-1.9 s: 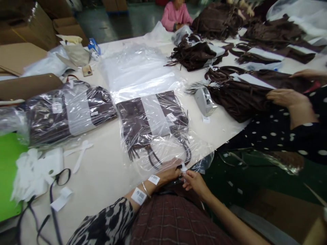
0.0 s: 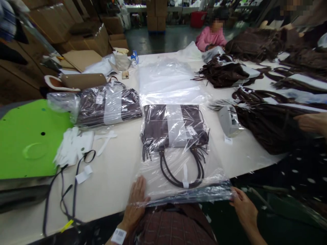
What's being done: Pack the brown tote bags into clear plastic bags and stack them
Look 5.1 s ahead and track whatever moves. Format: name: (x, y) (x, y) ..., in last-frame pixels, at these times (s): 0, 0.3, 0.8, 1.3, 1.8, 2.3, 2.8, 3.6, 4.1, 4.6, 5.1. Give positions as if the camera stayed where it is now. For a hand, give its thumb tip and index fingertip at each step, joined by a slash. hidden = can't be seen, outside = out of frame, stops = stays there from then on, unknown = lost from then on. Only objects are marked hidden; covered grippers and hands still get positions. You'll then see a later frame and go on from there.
clear plastic bag: (177, 150) (177, 150) (178, 148) (178, 146) (178, 146) (177, 146) (178, 147) (175, 137) stops
small white barcode sticker: (145, 183) (145, 176) (145, 166) (135, 166) (135, 162) (142, 154) (147, 152) (162, 118) stops
left hand: (146, 194)/(145, 181) (132, 216)/(141, 205) (161, 144)/(158, 133) (145, 145)/(145, 137) (145, 143)/(145, 145) (150, 131)/(151, 129) (157, 135)/(158, 136) (156, 138)/(153, 129) (153, 119)/(150, 110) unknown

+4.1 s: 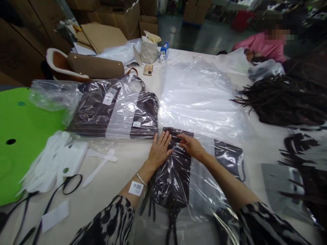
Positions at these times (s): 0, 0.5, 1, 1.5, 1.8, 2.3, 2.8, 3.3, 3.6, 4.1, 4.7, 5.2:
clear plastic bag: (199, 191) (199, 191) (199, 191) (199, 191) (199, 191) (199, 191) (199, 191) (199, 191) (199, 191) (195, 211) (192, 207) (189, 215)
right hand: (180, 145)/(176, 137) (180, 146)/(174, 139) (184, 146)/(176, 142) (180, 145)/(177, 138) (169, 158)/(171, 142) (211, 149)/(216, 138) (217, 143)/(221, 134) (214, 209)/(221, 194) (215, 229)/(227, 214) outside outside outside

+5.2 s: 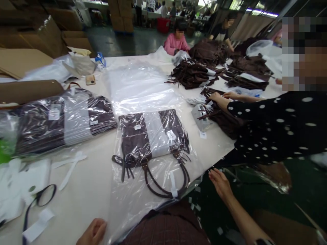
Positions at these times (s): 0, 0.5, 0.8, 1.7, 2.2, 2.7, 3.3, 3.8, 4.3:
brown fringed tote bag: (155, 142) (155, 142) (155, 142) (155, 141) (155, 141) (137, 140) (144, 142) (151, 135) (151, 135)
clear plastic bag: (156, 160) (158, 159) (159, 159) (158, 156) (157, 157) (140, 152) (146, 162) (157, 152) (158, 152)
right hand: (210, 171)/(213, 169) (207, 172)/(209, 174) (209, 159)/(207, 158) (158, 149)/(161, 139) (158, 147)/(160, 139) unknown

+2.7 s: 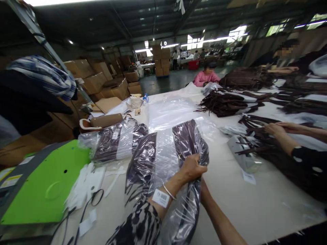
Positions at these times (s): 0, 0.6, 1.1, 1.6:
brown fringed tote bag: (166, 165) (173, 169) (179, 163) (180, 163)
clear plastic bag: (168, 178) (173, 192) (186, 185) (186, 184)
left hand: (204, 169)/(202, 167) (187, 198)/(190, 195) (149, 183)/(150, 178) (137, 221)/(138, 226)

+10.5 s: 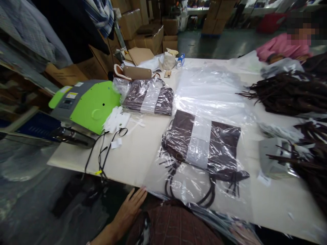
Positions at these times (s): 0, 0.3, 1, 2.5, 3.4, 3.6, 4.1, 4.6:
brown fringed tote bag: (199, 148) (199, 148) (202, 137) stops
clear plastic bag: (199, 163) (197, 163) (201, 152) (200, 154) (201, 153) (202, 153) stops
left hand: (138, 204)/(148, 195) (147, 173)/(146, 166) (166, 158)/(163, 158) (188, 186)/(193, 184) (190, 187)/(198, 188) (188, 189)/(197, 186) (162, 197)/(169, 182) (153, 173)/(152, 170)

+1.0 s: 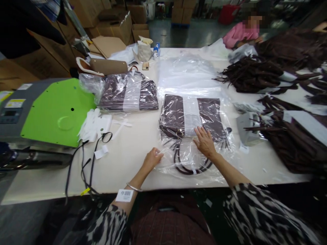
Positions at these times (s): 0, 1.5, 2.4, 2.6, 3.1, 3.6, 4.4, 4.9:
left hand: (161, 153)/(159, 154) (187, 173)/(191, 170) (190, 174)/(197, 172) (188, 176)/(196, 171) (164, 192)/(169, 175) (152, 172)/(150, 169) (158, 175)/(154, 179) (165, 168)/(161, 177)
right hand: (195, 141)/(195, 132) (194, 167)/(194, 164) (194, 157)/(192, 157) (196, 157)/(194, 155) (178, 167)/(174, 157) (185, 166)/(183, 155) (250, 180)/(255, 180) (171, 180)/(172, 158)

